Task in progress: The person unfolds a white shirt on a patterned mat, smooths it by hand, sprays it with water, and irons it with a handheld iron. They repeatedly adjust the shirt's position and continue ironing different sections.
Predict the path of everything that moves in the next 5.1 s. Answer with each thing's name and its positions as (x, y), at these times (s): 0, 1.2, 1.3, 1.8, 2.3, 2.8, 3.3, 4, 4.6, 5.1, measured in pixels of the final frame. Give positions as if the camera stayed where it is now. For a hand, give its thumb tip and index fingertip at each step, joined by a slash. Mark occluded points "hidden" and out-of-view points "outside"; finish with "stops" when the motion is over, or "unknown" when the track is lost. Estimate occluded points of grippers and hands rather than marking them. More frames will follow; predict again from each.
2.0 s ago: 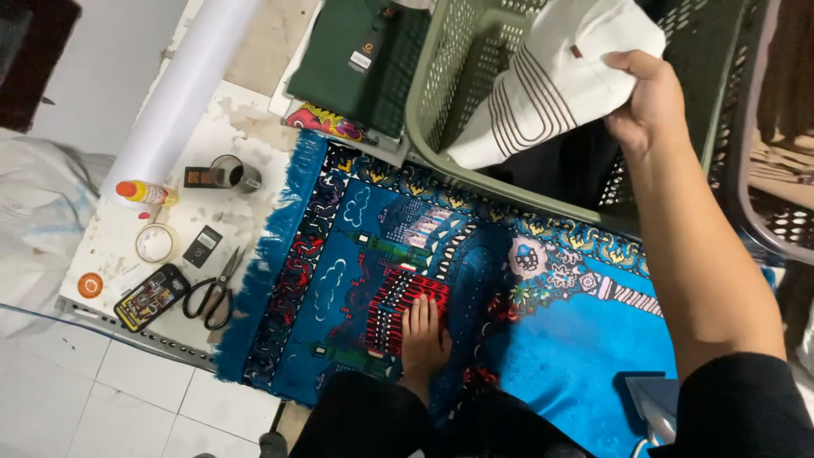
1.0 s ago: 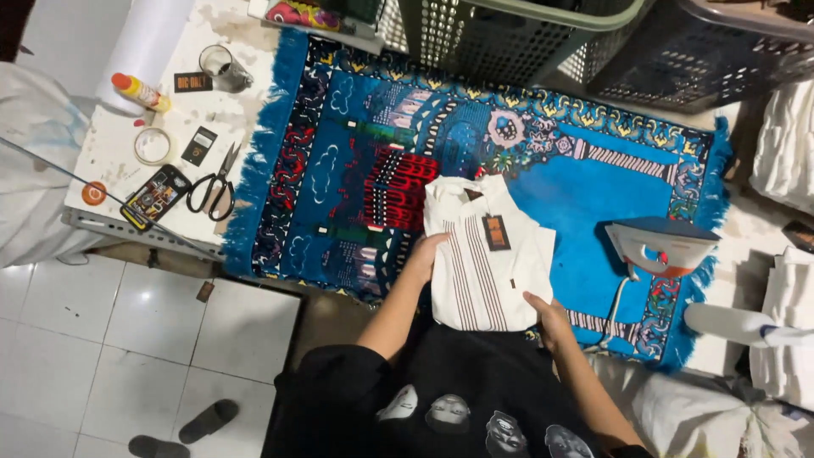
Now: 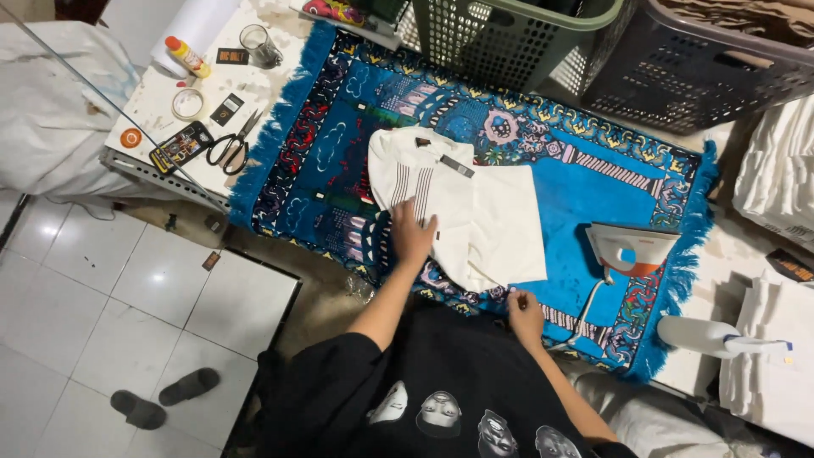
white shirt with brown stripes: (458, 210) (450, 227) (449, 227) (431, 206) (414, 194) (406, 198) (414, 205) (421, 204) stops
left hand: (434, 219)/(415, 198) (453, 276)/(439, 224) (444, 266)/(435, 220) (327, 170)/(308, 145) (281, 175)/(268, 159) (362, 217)/(360, 192) (371, 232)/(370, 209) (415, 270)/(395, 244) (420, 267)/(387, 243) (418, 266)/(384, 243)
right hand: (511, 292)/(512, 296) (512, 270)/(527, 260) (511, 267)/(534, 253) (524, 219)/(529, 218) (533, 238)/(537, 238) (438, 256)/(462, 230) (554, 323)/(584, 326) (633, 361)/(650, 378) (626, 338)/(651, 347) (628, 282)/(639, 289)

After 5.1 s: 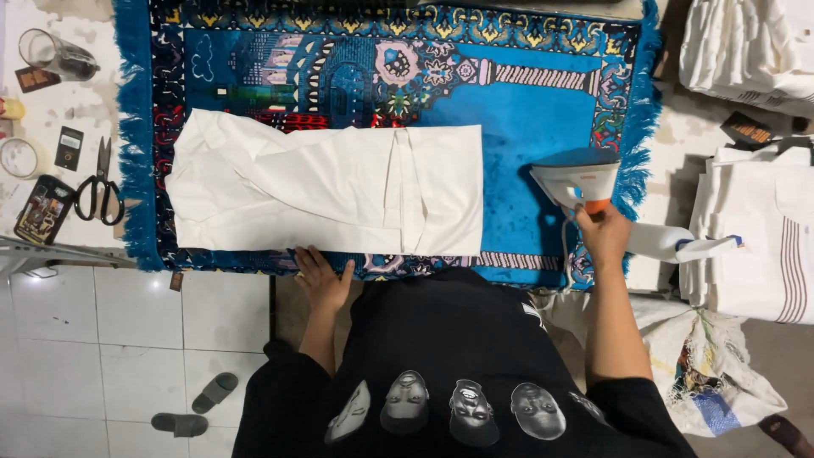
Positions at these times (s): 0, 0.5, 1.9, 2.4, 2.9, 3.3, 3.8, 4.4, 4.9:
white shirt with brown stripes: (328, 187) (328, 187) (328, 187) (331, 187) (343, 192) (365, 192) (354, 159) (370, 169) (354, 177)
white and orange iron: (579, 182) (610, 235) (614, 230) stops
left hand: (352, 260)/(310, 245) (339, 268)/(308, 250) (290, 21)/(283, 37) (355, 153)/(341, 129) (360, 182)/(322, 150) (341, 184)/(332, 175) (250, 4)/(236, 5) (316, 214)/(319, 184) (257, 289)/(259, 274)
right hand: (574, 206)/(587, 210) (591, 257)/(603, 264) (564, 24)/(596, 17) (427, 177)/(438, 144) (464, 209)/(457, 189) (511, 223)/(543, 202) (505, 212)/(537, 191) (521, 214)/(531, 199) (511, 243)/(515, 233)

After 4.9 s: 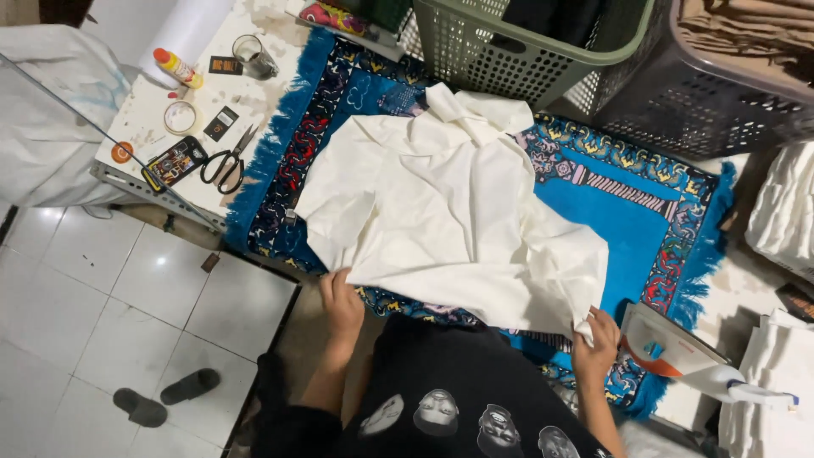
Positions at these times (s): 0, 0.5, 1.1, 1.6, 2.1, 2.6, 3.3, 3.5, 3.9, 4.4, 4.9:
white shirt with brown stripes: (452, 216) (452, 232) (446, 221) (430, 181) (425, 167) (462, 214) (468, 210) (467, 216) (477, 169) (479, 181) (474, 183)
left hand: (343, 282)/(349, 269) (330, 329)/(332, 330) (345, 259)/(326, 254) (289, 164)/(298, 163) (204, 150)/(218, 139) (282, 253)/(212, 265) (430, 136)/(423, 98) (414, 118)/(420, 100) (379, 6)/outside (392, 171)/(372, 144) (301, 225)/(297, 229)
right hand: (576, 322)/(583, 313) (562, 372)/(561, 370) (520, 318)/(512, 331) (573, 212)/(553, 215) (639, 220)/(621, 202) (570, 316)/(587, 322) (592, 168)/(593, 131) (564, 173)/(573, 156) (652, 113)/(669, 135) (549, 243)/(578, 225) (556, 306)/(589, 308)

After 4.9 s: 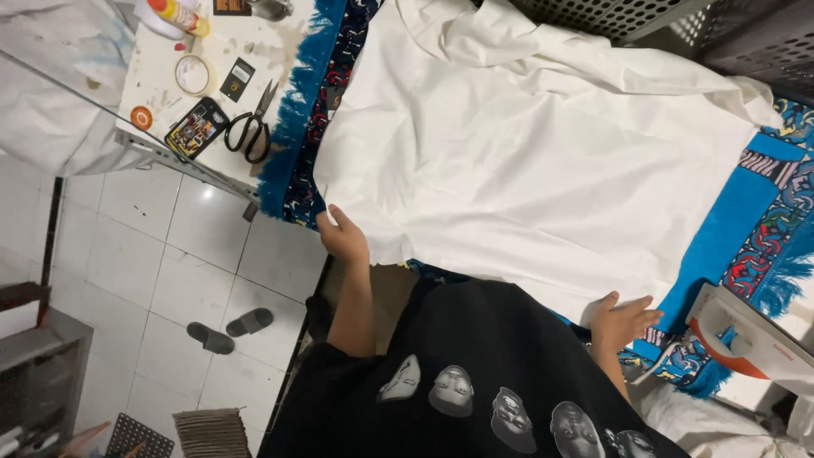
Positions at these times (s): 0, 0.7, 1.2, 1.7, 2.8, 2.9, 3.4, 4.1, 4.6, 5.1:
white shirt with brown stripes: (528, 153) (508, 179) (515, 178) (522, 168) (525, 196) (523, 198) (529, 204) (531, 189) (523, 177) (524, 178)
left hand: (332, 209)/(329, 211) (334, 220)/(327, 217) (360, 229)/(333, 217) (619, 274)/(611, 243) (535, 324)/(559, 321) (537, 324)/(557, 318) (502, 307)/(498, 269) (353, 227)/(331, 229) (321, 245)/(320, 245) (350, 127)/(333, 125)
right hand: (614, 295)/(652, 299) (638, 314)/(646, 320) (620, 323)/(634, 330) (592, 326)/(596, 304) (628, 359)/(640, 351) (635, 352)/(643, 349) (641, 346)/(673, 341) (600, 313)/(621, 288) (602, 308)/(623, 283) (593, 288)/(627, 277)

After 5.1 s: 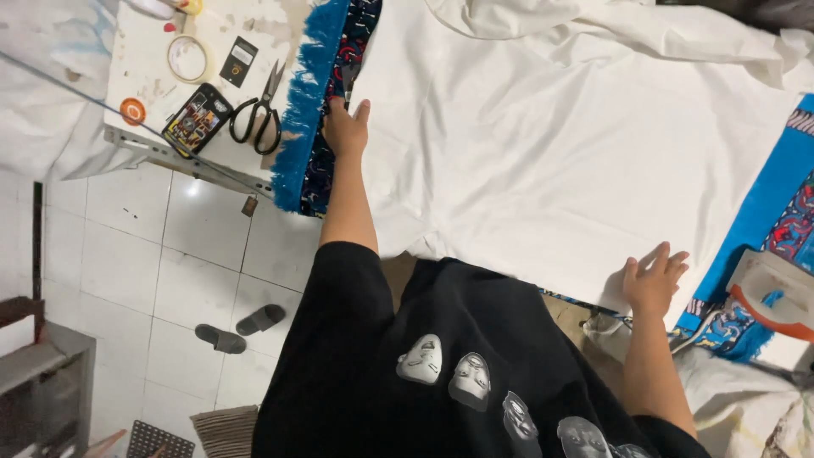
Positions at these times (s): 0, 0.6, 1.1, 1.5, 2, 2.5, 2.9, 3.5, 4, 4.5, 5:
white shirt with brown stripes: (560, 146) (546, 154) (537, 158) (544, 153) (545, 146) (529, 140) (530, 141) (537, 141) (552, 133) (550, 128) (547, 148)
left hand: (365, 100)/(344, 100) (432, 163)/(424, 133) (424, 184)/(405, 147) (422, 151)/(389, 131) (506, 143)/(493, 113) (497, 145)/(490, 114) (496, 145)/(491, 115) (499, 145)/(493, 115) (495, 145)/(490, 114) (496, 144)/(489, 115) (491, 151)/(491, 116)
right hand: (634, 258)/(668, 245) (614, 231)/(662, 222) (634, 232)/(655, 213) (642, 229)/(682, 211) (733, 173)/(752, 163) (735, 145)/(745, 146) (780, 147)/(780, 150) (799, 141)/outside (810, 122)/outside unknown

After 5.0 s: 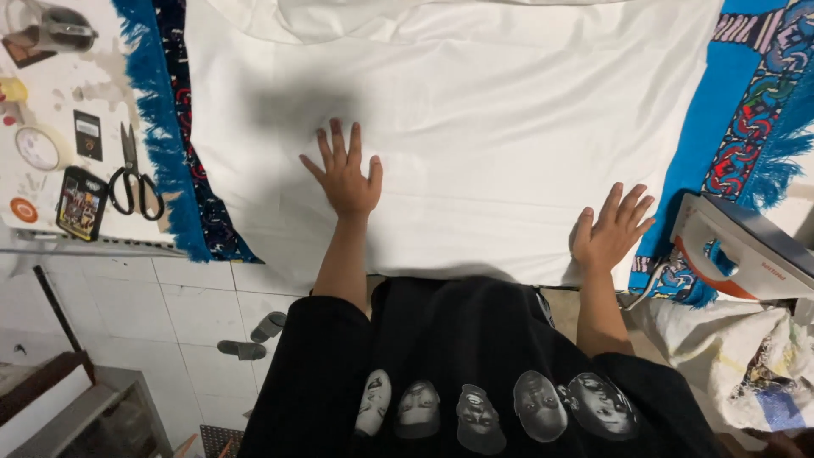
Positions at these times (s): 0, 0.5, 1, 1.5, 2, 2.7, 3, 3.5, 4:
white shirt with brown stripes: (439, 134) (443, 147) (435, 146) (444, 160) (437, 146) (450, 176) (450, 176) (450, 176) (429, 179)
white spray bottle: hidden hidden hidden hidden outside outside outside (615, 347) (548, 345)
left hand: (375, 157)/(357, 123) (274, 213)/(245, 196) (242, 240)/(243, 241) (301, 282)/(297, 272) (283, 306)/(268, 296) (471, 299)/(482, 281) (467, 298)/(487, 282) (400, 272)/(382, 244) (348, 286)/(330, 261)
right hand: (589, 207)/(620, 180) (572, 250)/(607, 236) (567, 249)/(605, 234) (566, 288)/(607, 273) (611, 307)/(638, 296) (813, 250)/outside outside (583, 338)/(606, 320) (523, 336)/(534, 325)

